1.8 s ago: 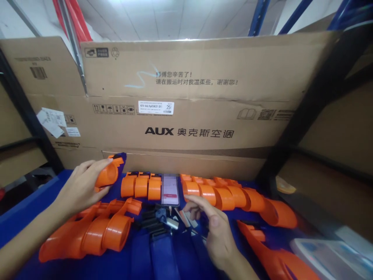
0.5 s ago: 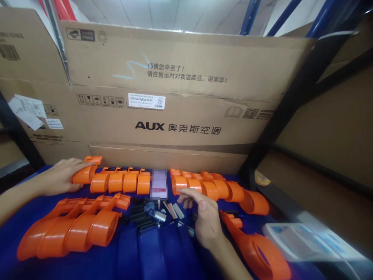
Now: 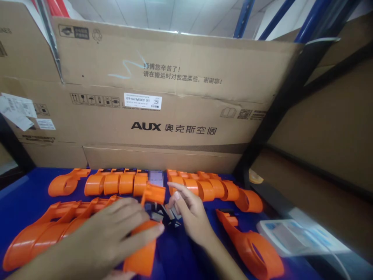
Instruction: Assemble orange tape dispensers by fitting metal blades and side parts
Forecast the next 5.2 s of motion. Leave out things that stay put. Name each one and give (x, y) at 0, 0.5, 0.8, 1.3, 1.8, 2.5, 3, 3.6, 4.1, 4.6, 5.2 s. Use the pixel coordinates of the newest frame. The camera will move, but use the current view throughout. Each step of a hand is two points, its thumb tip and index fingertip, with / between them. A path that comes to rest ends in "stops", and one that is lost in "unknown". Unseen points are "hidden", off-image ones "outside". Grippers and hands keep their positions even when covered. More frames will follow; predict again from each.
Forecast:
orange tape dispenser body: (143, 237) (169, 232) (169, 234) (140, 218) (142, 227) (141, 226) (143, 227) (145, 229) (148, 229) stops
metal blade: hidden hidden hidden hidden hidden hidden (168, 205) (174, 184) (174, 186) (171, 186) (168, 183)
left hand: (133, 255)/(160, 224) (159, 266)/(173, 209) (157, 217)/(167, 199) (140, 193)/(135, 179) (144, 200)/(137, 183) (144, 197)/(138, 182) (144, 197)/(138, 183) (146, 204)/(144, 182) (148, 202)/(143, 181) (150, 203)/(147, 183) (148, 202)/(144, 183)
right hand: (175, 191)/(168, 187) (181, 184)/(179, 193) (178, 184)/(176, 195) (159, 221)/(160, 217) (163, 212)/(163, 215) (162, 216)/(166, 217) (167, 198)/(173, 205) (178, 184)/(177, 187) (178, 185)/(176, 191) (175, 187)/(175, 194) (179, 188)/(176, 187)

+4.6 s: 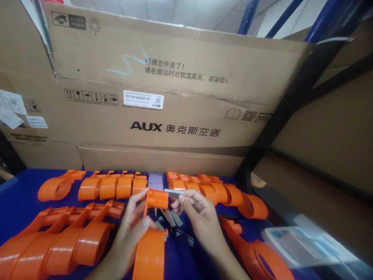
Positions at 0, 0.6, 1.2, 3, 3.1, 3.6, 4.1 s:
orange tape dispenser body: (150, 243) (150, 241) (153, 247) (126, 226) (126, 227) (128, 229) (141, 237)
metal blade: (174, 193) (170, 190) (162, 191) (140, 177) (141, 177) (142, 178) (149, 182)
black roller: hidden hidden hidden hidden hidden (155, 218) (168, 201)
left hand: (151, 212)/(147, 188) (148, 211)/(143, 188) (153, 215)/(151, 191) (129, 195)/(130, 184) (130, 195)/(129, 182) (133, 195)/(130, 180) (144, 199)/(137, 182)
right hand: (178, 194)/(177, 201) (182, 195)/(179, 193) (174, 201)/(169, 197) (155, 225)/(151, 225) (155, 224)/(155, 225) (156, 225)/(153, 216) (174, 203)/(171, 200)

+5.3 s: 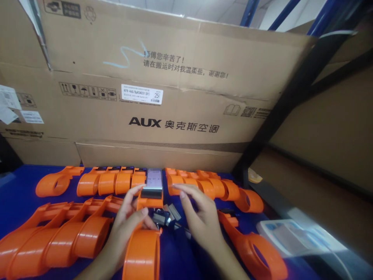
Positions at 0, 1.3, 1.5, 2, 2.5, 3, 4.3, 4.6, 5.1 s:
orange tape dispenser body: (142, 244) (141, 247) (143, 248) (149, 248) (149, 248) (149, 249) (147, 260) (136, 243) (135, 236)
metal blade: (153, 187) (151, 189) (152, 191) (156, 197) (153, 194) (153, 195) hidden hidden hidden
black roller: (152, 194) (150, 196) (151, 198) (155, 203) (153, 200) (153, 201) hidden hidden hidden
small blue side piece: hidden hidden (173, 204) (176, 204) (169, 205) (166, 209) (156, 211) (133, 189) (121, 187)
left hand: (150, 203)/(142, 184) (149, 201)/(142, 186) (152, 203)/(144, 189) (155, 208)/(148, 196) (154, 205)/(147, 194) (155, 205)/(148, 194) (160, 216)/(160, 197) (136, 190)/(153, 187) (125, 187)/(132, 194)
right hand: (182, 192)/(174, 185) (172, 209)/(170, 208) (176, 205)/(174, 206) (174, 203)/(178, 210) (171, 206)/(174, 215) (168, 209)/(171, 217) (162, 211)/(166, 203) (168, 202)/(163, 196) (159, 232)/(157, 235)

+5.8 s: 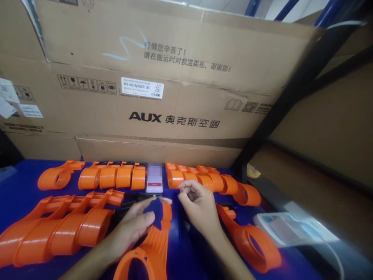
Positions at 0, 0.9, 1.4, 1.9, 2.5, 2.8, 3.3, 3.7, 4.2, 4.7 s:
orange tape dispenser body: (147, 255) (163, 235) (174, 213) (173, 211) (145, 195) (146, 193) (146, 193) (148, 194) (148, 193) (174, 202)
small blue side piece: (154, 212) (144, 196) (144, 198) (142, 199) hidden hidden hidden hidden hidden hidden
large blue side cover: (177, 214) (167, 191) (168, 190) (167, 192) (166, 204) (164, 207) (161, 210) (158, 213) (157, 214) (184, 176)
left hand: (153, 210)/(164, 196) (147, 196)/(153, 183) (149, 197)/(141, 182) (146, 199)/(139, 179) (147, 202)/(145, 176) (150, 200)/(144, 185) (148, 203)/(141, 189) (144, 201)/(138, 192) (143, 201)/(136, 191) (164, 228)/(166, 197)
right hand: (181, 189)/(180, 189) (172, 191)/(164, 178) (177, 195)/(172, 181) (177, 198)/(171, 185) (165, 217)/(166, 186) (165, 217)/(165, 190) (163, 220)/(163, 192) (161, 224)/(161, 196) (161, 224)/(162, 198) (187, 196)/(175, 178)

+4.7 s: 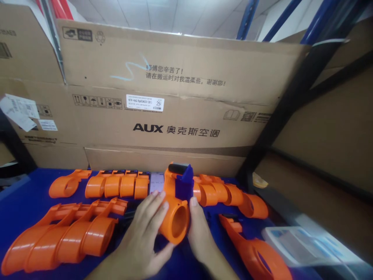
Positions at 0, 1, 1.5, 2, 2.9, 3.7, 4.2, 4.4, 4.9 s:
orange tape dispenser body: (174, 212) (76, 184) stops
orange tape dispenser body: (66, 185) hidden hidden (54, 164) (166, 244) (145, 231) (141, 236) (143, 239) (150, 242)
metal blade: hidden hidden hidden hidden hidden hidden (161, 210) (171, 198) (176, 193)
left hand: (166, 239)/(167, 206) (77, 190)/(89, 173) unknown
right hand: (188, 206)/(176, 188) (200, 205)/(174, 198) (205, 207)/(177, 198) (201, 203)/(177, 199) (182, 188)/(174, 192) (166, 223)/(167, 219) (168, 212)/(167, 216) (173, 199)/(171, 200) (180, 190)/(182, 189)

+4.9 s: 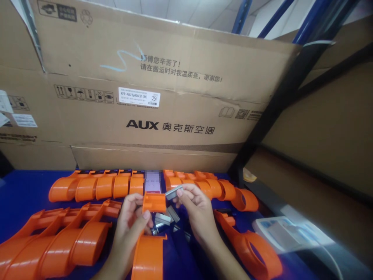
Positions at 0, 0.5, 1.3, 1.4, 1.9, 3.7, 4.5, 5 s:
orange tape dispenser body: (148, 247) (148, 245) (148, 246) (148, 246) (143, 245) (115, 228) (123, 233) (127, 242)
metal blade: (174, 192) (174, 191) (174, 191) (172, 192) (171, 191) (133, 173) (142, 179) (148, 183)
left hand: (149, 207)/(144, 197) (147, 203)/(142, 198) (148, 202)/(143, 195) (149, 202)/(144, 194) (146, 203)/(147, 191) (120, 186)/(125, 188) (128, 189)/(133, 183) (132, 193)/(136, 185)
right hand: (178, 189)/(179, 188) (177, 189)/(179, 191) (178, 192)/(182, 194) (176, 192)/(181, 194) (178, 195)/(176, 195) (148, 237)/(142, 219) (147, 233)/(146, 231) (146, 232)/(144, 231)

